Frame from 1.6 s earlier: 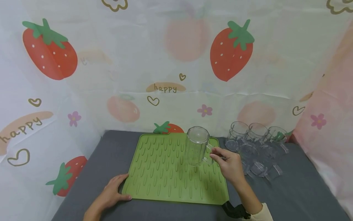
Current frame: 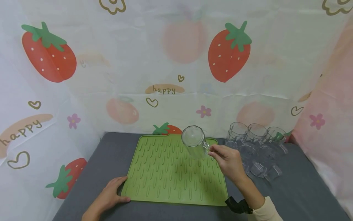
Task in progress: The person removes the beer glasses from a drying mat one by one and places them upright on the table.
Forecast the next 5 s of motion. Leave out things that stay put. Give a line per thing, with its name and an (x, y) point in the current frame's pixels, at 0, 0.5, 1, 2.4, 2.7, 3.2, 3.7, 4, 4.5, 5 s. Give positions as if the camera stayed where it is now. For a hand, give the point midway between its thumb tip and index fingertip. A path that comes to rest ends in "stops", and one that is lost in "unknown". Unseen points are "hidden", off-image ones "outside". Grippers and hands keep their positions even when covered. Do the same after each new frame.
clear beer glass with handle: (195, 142) (193, 142) (191, 142) (186, 146) (185, 147) (183, 149) stops
left hand: (131, 183) (130, 183) (131, 178) (160, 144) (165, 141) (173, 139) (177, 136) (179, 138) (178, 140) (176, 137)
right hand: (205, 148) (204, 149) (202, 150) (197, 153) (197, 154) (195, 156) (195, 156) (195, 157) (194, 157) (192, 155)

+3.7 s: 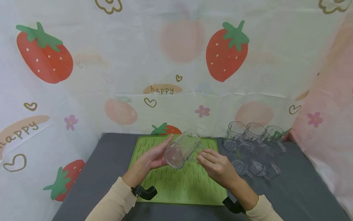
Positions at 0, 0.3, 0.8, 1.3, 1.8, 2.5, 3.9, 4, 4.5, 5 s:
clear beer glass with handle: (181, 150) (181, 151) (181, 152) (179, 151) (178, 148) (176, 151) (178, 159) stops
left hand: (175, 136) (177, 138) (177, 140) (175, 137) (173, 139) (172, 143) (173, 152) stops

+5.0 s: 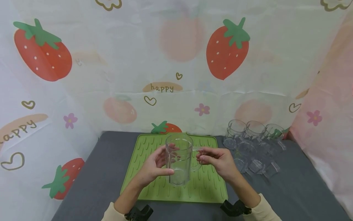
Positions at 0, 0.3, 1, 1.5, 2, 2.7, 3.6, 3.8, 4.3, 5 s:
clear beer glass with handle: (179, 159) (181, 159) (194, 151) (212, 141) (231, 132) (255, 130) (278, 132) (282, 134) (294, 137) (307, 149)
left hand: (173, 153) (175, 154) (169, 161) (154, 162) (143, 167) (133, 172) (130, 181) (129, 181) unknown
right hand: (195, 150) (197, 150) (211, 146) (228, 140) (244, 136) (266, 137) (289, 141) (292, 143) (301, 148) (314, 162)

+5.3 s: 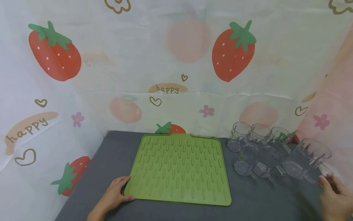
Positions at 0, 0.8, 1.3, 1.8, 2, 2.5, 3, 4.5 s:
clear beer glass with handle: (306, 159) (292, 169) stops
right hand: (311, 169) (297, 174) (295, 175) (296, 176) (296, 174) (294, 173) (298, 173) (293, 162)

